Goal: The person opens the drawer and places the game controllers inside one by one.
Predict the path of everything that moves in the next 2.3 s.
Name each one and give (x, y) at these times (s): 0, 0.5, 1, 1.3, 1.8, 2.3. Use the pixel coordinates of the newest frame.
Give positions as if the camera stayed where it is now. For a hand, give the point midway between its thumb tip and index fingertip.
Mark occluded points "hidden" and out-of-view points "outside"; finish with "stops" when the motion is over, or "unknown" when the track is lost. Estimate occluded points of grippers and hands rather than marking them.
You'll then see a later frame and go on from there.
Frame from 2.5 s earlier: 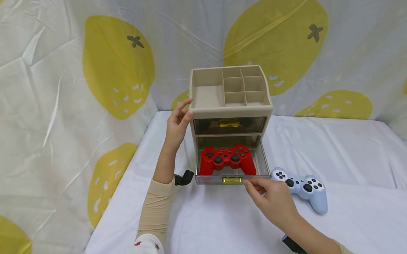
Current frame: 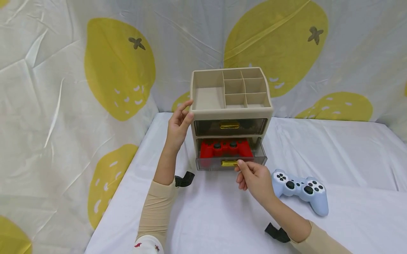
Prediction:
clear drawer with gold handle: (230, 159) (229, 154) (229, 150) (229, 148) (228, 145) (228, 144)
right hand: (241, 167) (239, 160) (239, 154) (238, 151) (238, 148) (237, 146)

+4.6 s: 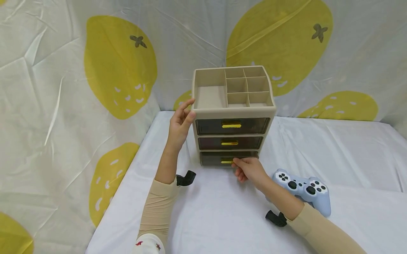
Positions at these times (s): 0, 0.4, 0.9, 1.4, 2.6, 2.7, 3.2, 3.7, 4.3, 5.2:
light blue game controller: (302, 186) (302, 186) (302, 186) (302, 186) (302, 186) (302, 186) (302, 186) (302, 186) (302, 187) (303, 176)
clear drawer with gold handle: (228, 160) (229, 165) (230, 173) (232, 178) stops
right hand: (237, 164) (239, 171) (240, 182) (242, 190) (295, 186) (309, 183) (338, 181) (331, 186) (323, 181) (327, 167)

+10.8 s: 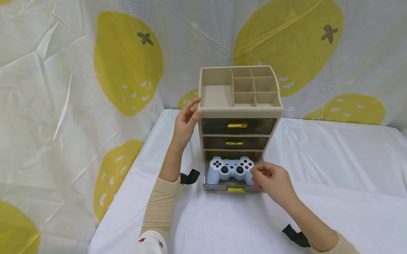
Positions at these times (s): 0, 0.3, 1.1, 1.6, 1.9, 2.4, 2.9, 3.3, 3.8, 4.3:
clear drawer with gold handle: (235, 183) (235, 183) (235, 184) (235, 183) (235, 181) (235, 176) (234, 171) (234, 167) (233, 164) (233, 161)
right hand: (255, 174) (250, 194) (245, 198) (244, 195) (245, 190) (244, 185) (243, 178) (242, 174) (243, 169) (243, 165)

